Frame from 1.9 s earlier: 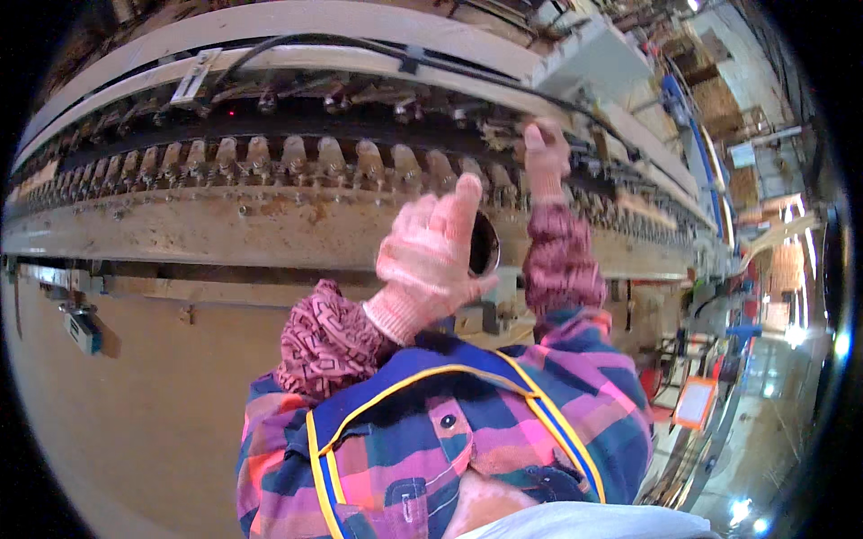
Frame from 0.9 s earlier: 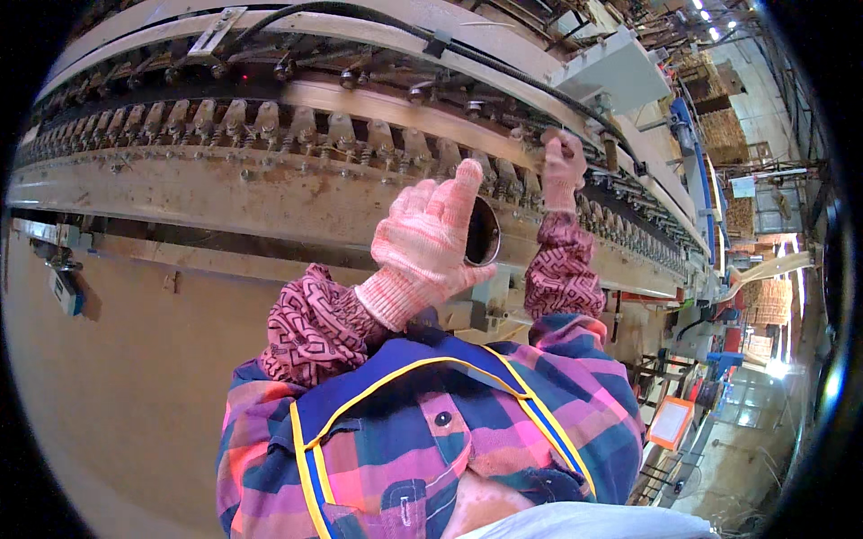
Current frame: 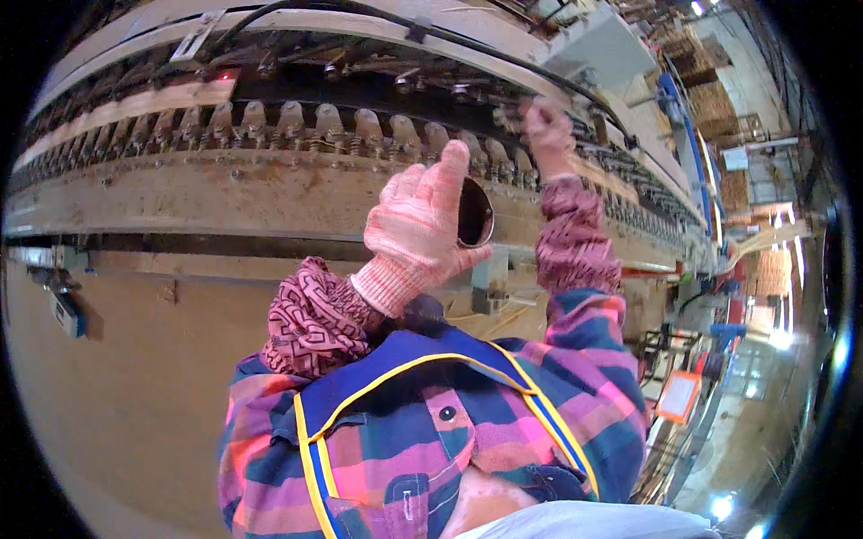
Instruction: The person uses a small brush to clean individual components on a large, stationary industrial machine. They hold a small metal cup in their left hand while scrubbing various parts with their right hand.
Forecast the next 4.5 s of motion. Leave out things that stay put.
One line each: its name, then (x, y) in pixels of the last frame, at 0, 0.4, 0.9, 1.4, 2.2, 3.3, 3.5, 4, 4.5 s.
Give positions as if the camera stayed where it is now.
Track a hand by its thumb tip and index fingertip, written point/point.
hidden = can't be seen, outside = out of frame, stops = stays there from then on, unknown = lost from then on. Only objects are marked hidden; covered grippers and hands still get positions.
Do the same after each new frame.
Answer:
small metal cup: (471, 214) (470, 208) (456, 212) (486, 239) (486, 216) (491, 217) (490, 218) (479, 215) (478, 217)
small brush: (515, 119) (531, 121) (533, 124) (504, 221) (501, 119) (524, 124) (530, 127) (534, 122) (504, 106)
left hand: (478, 249)/(457, 146) (481, 241)/(445, 134) (472, 248)/(423, 144) (488, 263)/(485, 170) (484, 251)/(471, 137) (488, 252)/(473, 142) (490, 253)/(475, 142) (485, 254)/(471, 144) (482, 256)/(461, 147)
right hand: (531, 111)/(531, 108) (547, 117)/(545, 114) (573, 117)/(565, 113) (478, 219)/(471, 203) (525, 114)/(529, 107) (543, 119)/(542, 114) (551, 118)/(552, 110) (549, 113)/(548, 105) (524, 104)/(521, 97)

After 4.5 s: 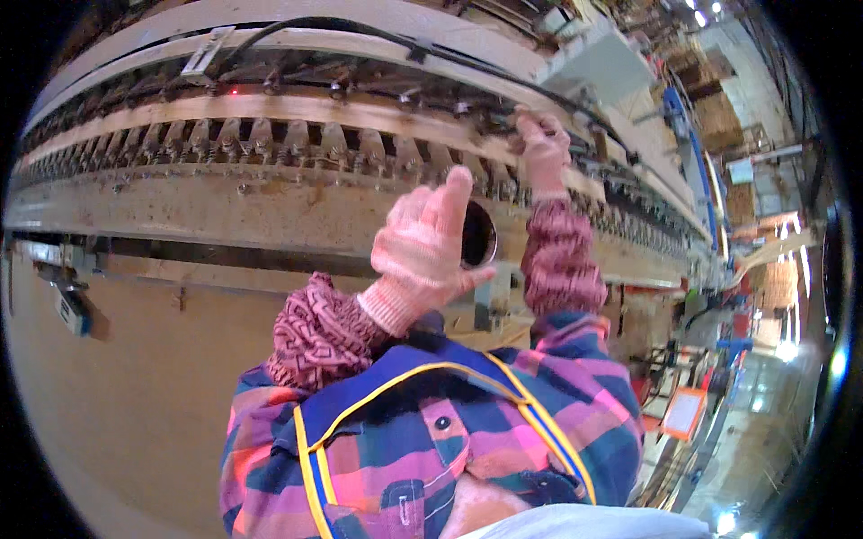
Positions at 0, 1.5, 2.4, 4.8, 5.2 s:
small metal cup: (475, 236) (466, 231) (465, 230) (491, 241) (497, 244)
small brush: (504, 124) (512, 135) (526, 140) stops
left hand: (480, 275)/(457, 167) (479, 274)/(449, 162) (476, 270)/(444, 158) (493, 280)/(485, 170) (496, 283)/(494, 176)
right hand: (523, 121)/(521, 115) (543, 128)/(542, 121) (560, 133)/(553, 130) (553, 129)/(549, 126) (538, 131)/(539, 122)

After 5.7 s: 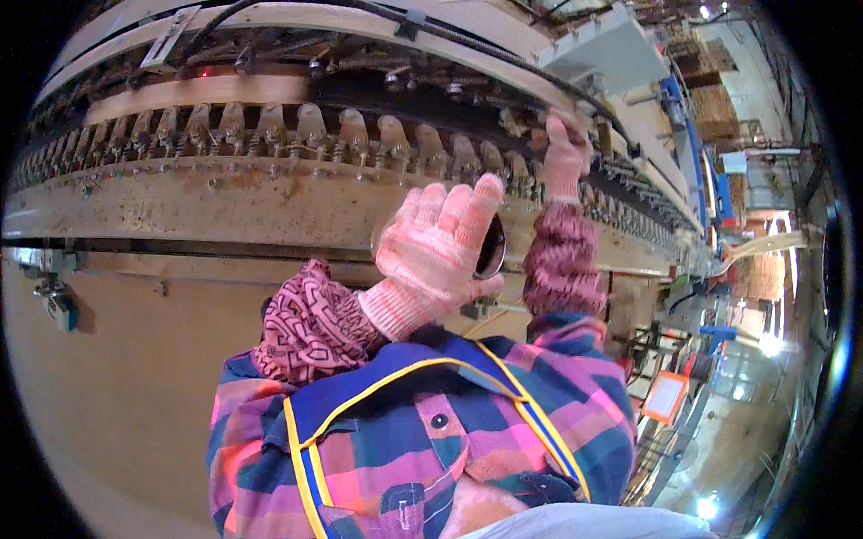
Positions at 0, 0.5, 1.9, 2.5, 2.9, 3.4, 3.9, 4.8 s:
right hand: (553, 118)/(553, 112) (538, 106)/(540, 104) (542, 118)/(546, 109) (521, 131)/(522, 118) (525, 125)/(525, 117) stops

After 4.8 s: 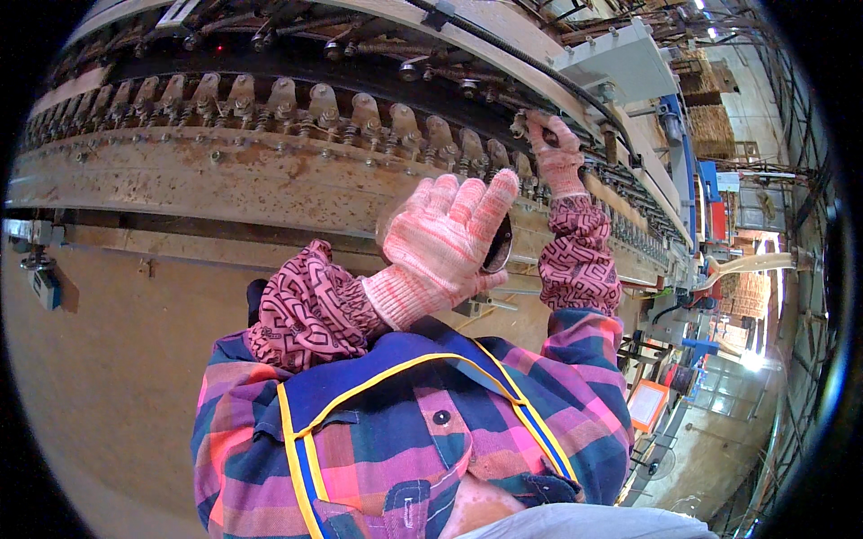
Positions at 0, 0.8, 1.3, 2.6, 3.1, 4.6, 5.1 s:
small brush: (527, 128) (528, 129) (548, 142) (528, 127) stops
right hand: (530, 126)/(532, 117) (533, 126)/(532, 117) (567, 144)/(568, 137) (541, 120)/(545, 110) stops

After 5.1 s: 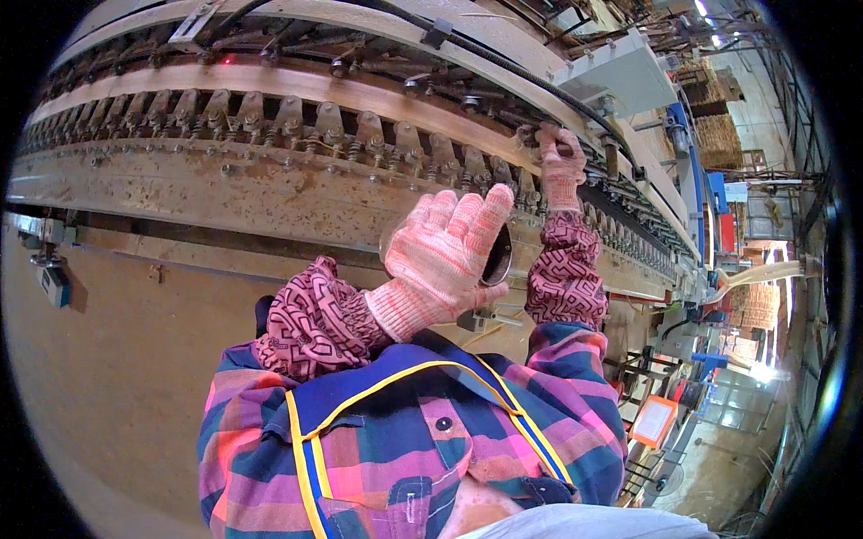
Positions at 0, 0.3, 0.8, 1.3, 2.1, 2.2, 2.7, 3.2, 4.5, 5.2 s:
small metal cup: (494, 255) (495, 255) (487, 253) (477, 248) (480, 249) (482, 251) (459, 224) (453, 220) (485, 246) (483, 246)
small brush: (533, 137) (534, 136) (528, 142) (523, 133) (532, 140) (542, 142) (525, 114) (519, 108) (534, 136) (520, 138)
left hand: (492, 289)/(499, 190) (493, 288)/(500, 189) (486, 291)/(492, 187) (481, 287)/(487, 186) (482, 289)/(485, 185) (478, 289)/(482, 184) (460, 260)/(457, 148) (453, 256)/(455, 144) (476, 279)/(485, 176) (480, 281)/(487, 177)
right hand: (542, 134)/(545, 127) (541, 132)/(546, 124) (537, 136)/(538, 132) (523, 133)/(525, 127) (527, 134)/(527, 129) (532, 135)/(531, 130) (517, 114)/(519, 109) (512, 111)/(515, 107) (528, 129)/(533, 122) (524, 127)/(528, 125)

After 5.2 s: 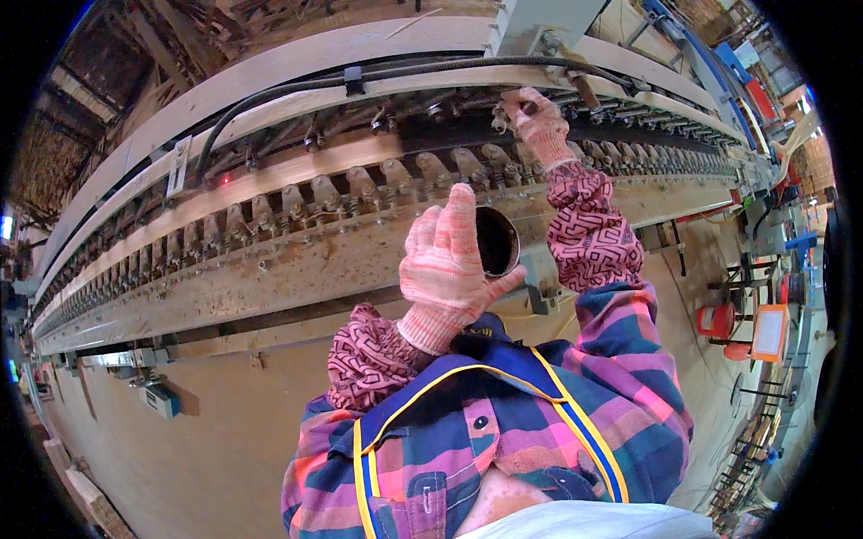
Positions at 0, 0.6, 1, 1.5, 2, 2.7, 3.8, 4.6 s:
small brush: (508, 115) (512, 115) (515, 114) (562, 137) (521, 113) (514, 114) (525, 107) (512, 239)
left hand: (512, 273)/(456, 182) (517, 274)/(466, 182) (517, 276)/(466, 183) (517, 277)/(471, 186) (519, 279)/(474, 184) (521, 282)/(482, 189) (522, 283)/(480, 187) (519, 278)/(470, 186)
right hand: (505, 102)/(509, 98) (509, 100)/(511, 98) (511, 103)/(513, 94) (588, 131)/(587, 122) (521, 96)/(526, 94) (521, 92)/(530, 92) (530, 91)/(538, 93) (528, 237)/(521, 221)

